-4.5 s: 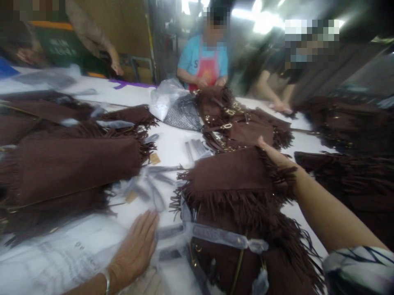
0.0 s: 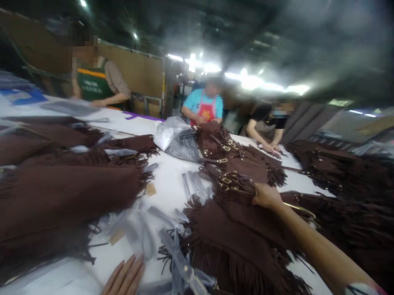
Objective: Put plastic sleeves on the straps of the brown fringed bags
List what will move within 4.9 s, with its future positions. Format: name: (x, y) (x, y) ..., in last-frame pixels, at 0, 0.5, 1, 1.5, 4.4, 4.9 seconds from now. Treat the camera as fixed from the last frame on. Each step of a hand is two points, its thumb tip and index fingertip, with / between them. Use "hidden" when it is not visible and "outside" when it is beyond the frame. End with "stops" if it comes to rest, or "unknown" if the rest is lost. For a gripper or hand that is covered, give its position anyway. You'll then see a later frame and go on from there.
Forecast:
stack of brown fringed bags with gold trim: (252, 201) (325, 246) hidden hidden hidden hidden
right hand: (256, 200)/(255, 190) (319, 206)/(306, 186) unknown

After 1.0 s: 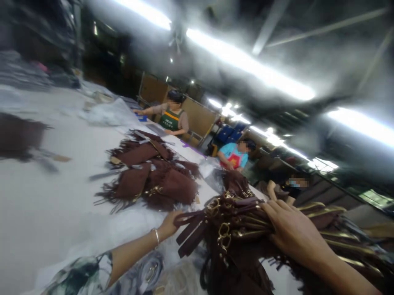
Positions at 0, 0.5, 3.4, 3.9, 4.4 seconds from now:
stack of brown fringed bags with gold trim: (252, 238) (89, 191) outside stops
left hand: (187, 216)/(186, 217) (30, 223)/(39, 227) unknown
right hand: (277, 228)/(264, 217) (159, 180)/(152, 173) unknown

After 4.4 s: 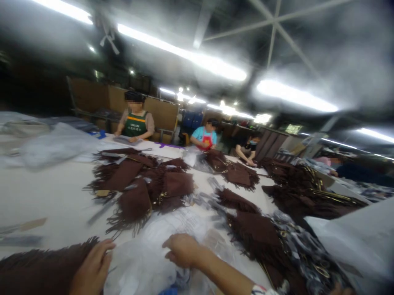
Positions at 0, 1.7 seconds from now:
left hand: (122, 246)/(126, 242) (211, 218)/(206, 214)

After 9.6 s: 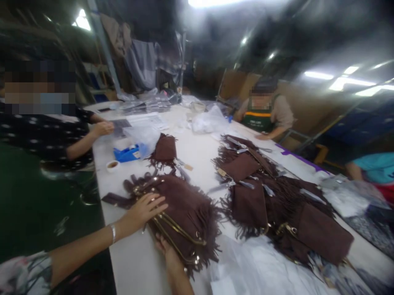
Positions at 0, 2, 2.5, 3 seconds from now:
stack of brown fringed bags with gold trim: (179, 217) hidden hidden (162, 214)

